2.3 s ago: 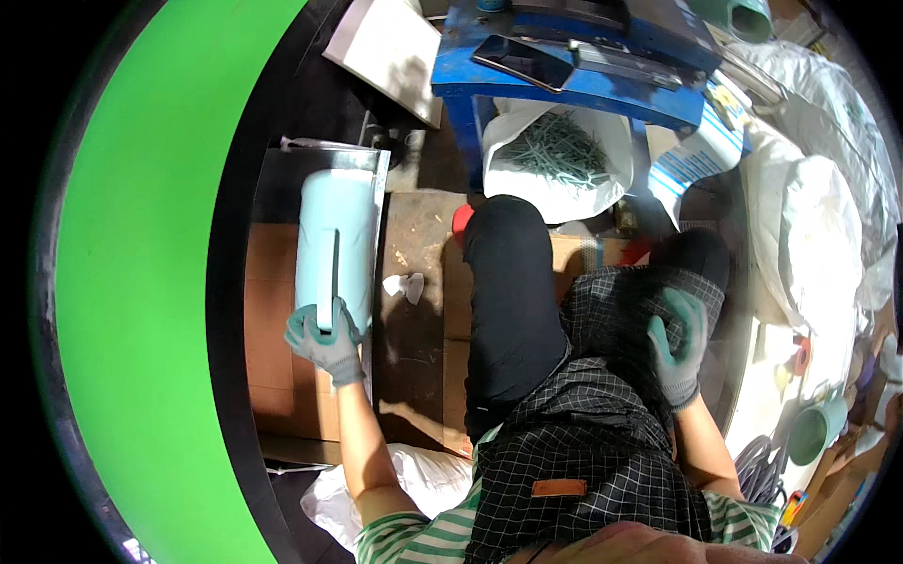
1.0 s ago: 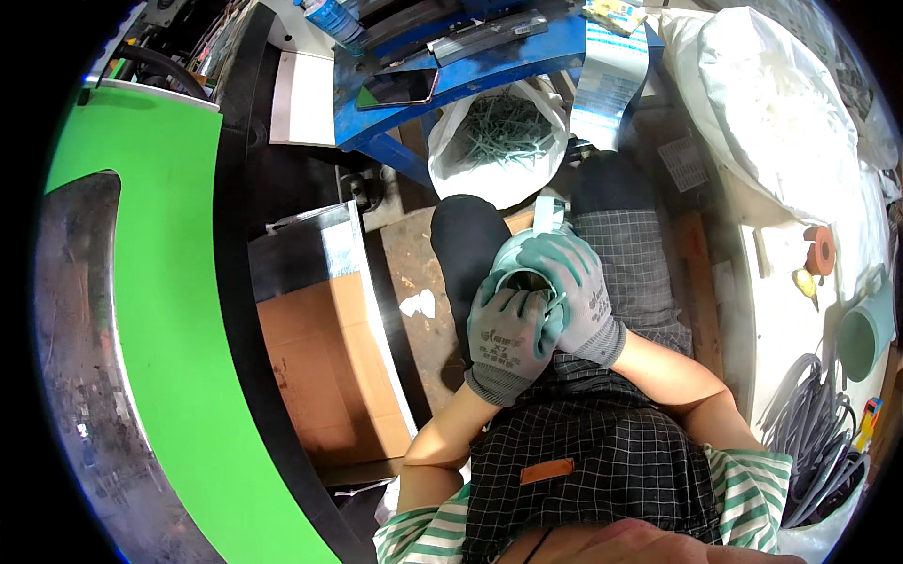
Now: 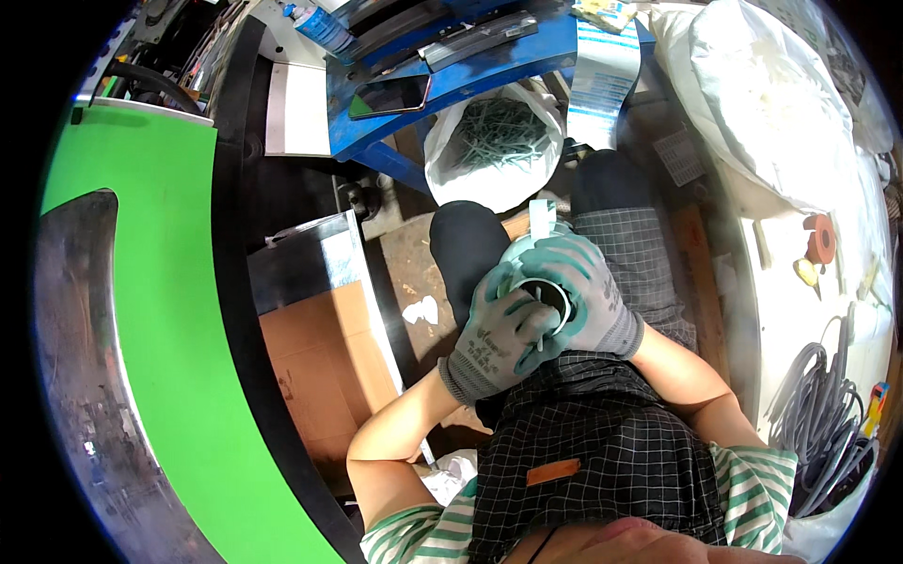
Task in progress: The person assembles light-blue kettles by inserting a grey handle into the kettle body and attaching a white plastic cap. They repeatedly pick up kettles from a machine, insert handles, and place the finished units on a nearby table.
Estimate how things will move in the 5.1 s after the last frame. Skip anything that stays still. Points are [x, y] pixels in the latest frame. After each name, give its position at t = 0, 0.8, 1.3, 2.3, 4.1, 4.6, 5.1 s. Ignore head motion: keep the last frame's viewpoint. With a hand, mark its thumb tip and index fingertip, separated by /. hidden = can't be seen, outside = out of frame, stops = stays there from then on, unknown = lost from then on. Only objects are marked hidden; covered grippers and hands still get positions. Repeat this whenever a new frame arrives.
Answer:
light-blue kettle body: [538, 275] [509, 173] [566, 277] [553, 269] [544, 259] [548, 258] [563, 261]
left hand: [552, 348]/[553, 316] [550, 254]/[473, 198] [581, 315]/[554, 257] [561, 314]/[554, 298] [514, 286]/[512, 260] [516, 282]/[516, 262] [507, 210]/[503, 183]
right hand: [533, 323]/[530, 264] [518, 229]/[514, 154] [710, 216]/[710, 202] [585, 286]/[574, 237] [554, 316]/[537, 296] [554, 323]/[539, 298] [603, 112]/[597, 112]

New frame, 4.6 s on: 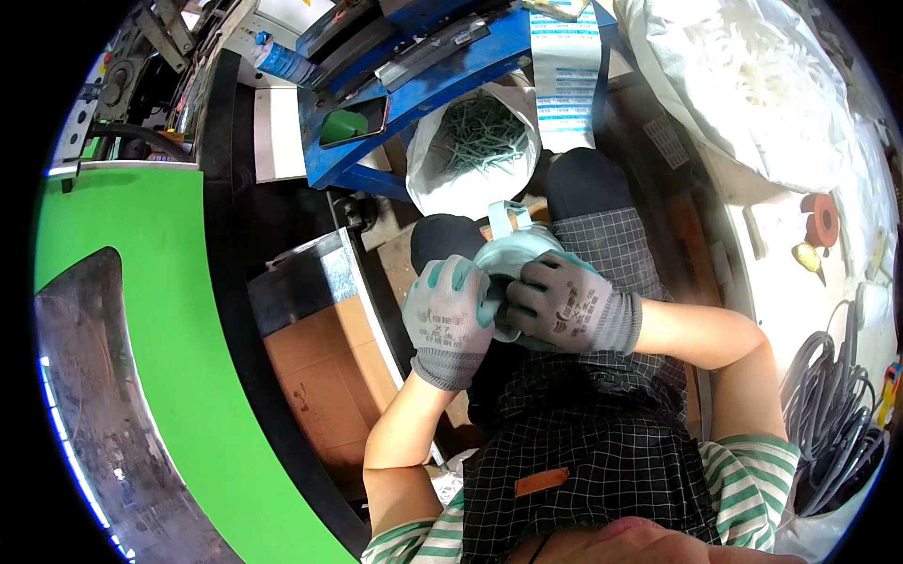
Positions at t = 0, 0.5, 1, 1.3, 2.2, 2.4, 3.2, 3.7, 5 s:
light-blue kettle body: [514, 271] [524, 275] [524, 275] [524, 275] [512, 291] [510, 298] [510, 303] [529, 296] outside
light-blue kettle body: outside outside outside outside outside outside outside outside [512, 338]
small blue-and-white barcode sticker: hidden hidden hidden hidden [466, 280] [460, 283] [490, 280] [505, 218] hidden
left hand: [482, 298]/[479, 279] [466, 228]/[460, 201] [543, 123]/[533, 104] [531, 132]/[524, 123] [459, 297]/[455, 291] [444, 296]/[442, 288] [454, 302]/[396, 281] [460, 238]/[430, 220] [538, 372]/[526, 355]
right hand: [523, 336]/[505, 313] [575, 105]/[571, 104] [591, 119]/[582, 114] [591, 120]/[583, 113] [630, 392]/[652, 280] [624, 397]/[659, 284] [621, 389]/[654, 292] [661, 376]/[671, 264] outside

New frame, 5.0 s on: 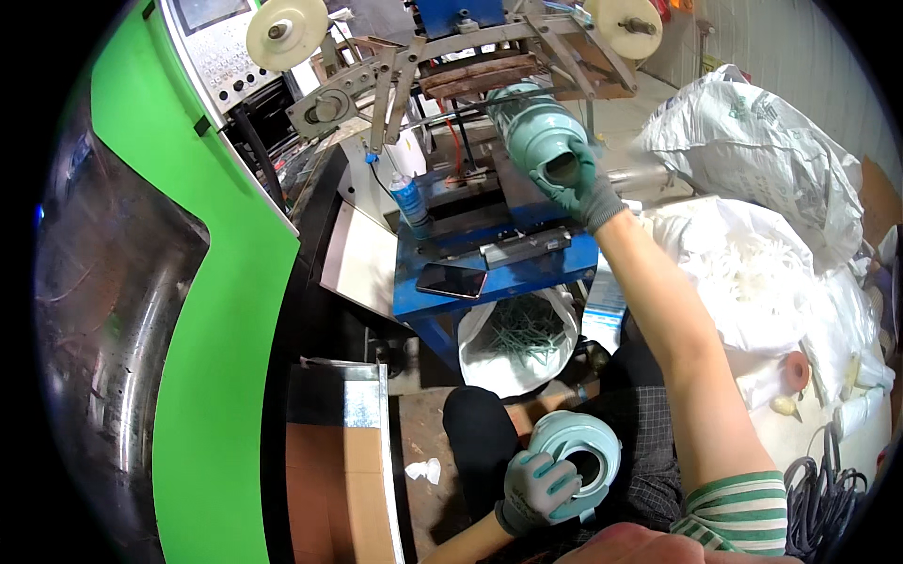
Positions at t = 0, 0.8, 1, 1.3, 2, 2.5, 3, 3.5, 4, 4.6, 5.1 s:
light-blue kettle body: [539, 134] [654, 195] [654, 195] [654, 195] [654, 195] [654, 195] [654, 195] hidden hidden hidden hidden
light-blue kettle body: [574, 458] [595, 444] [601, 448] [606, 449] [592, 450] [616, 459] [589, 469] [604, 449] [599, 468] [573, 465] [593, 462]
grey curved handle: hidden hidden hidden hidden hidden [850, 396] [643, 422] [542, 314] [596, 345] [593, 331] [580, 346]
bunch of grey handles: [821, 501] [821, 501] [821, 501] [808, 487] [828, 440] [826, 452] stops
left hand: [578, 495]/[572, 480] [572, 471]/[557, 461] [579, 472]/[565, 465] [588, 473]/[574, 463] [561, 474]/[550, 458] [580, 513]/[590, 489] [544, 445]/[526, 395] [500, 370]/[510, 390] [574, 399]/[585, 409] [558, 406]/[572, 397] [495, 433]/[493, 422]
right hand: [574, 132]/[557, 133] [821, 457]/[838, 451] unknown

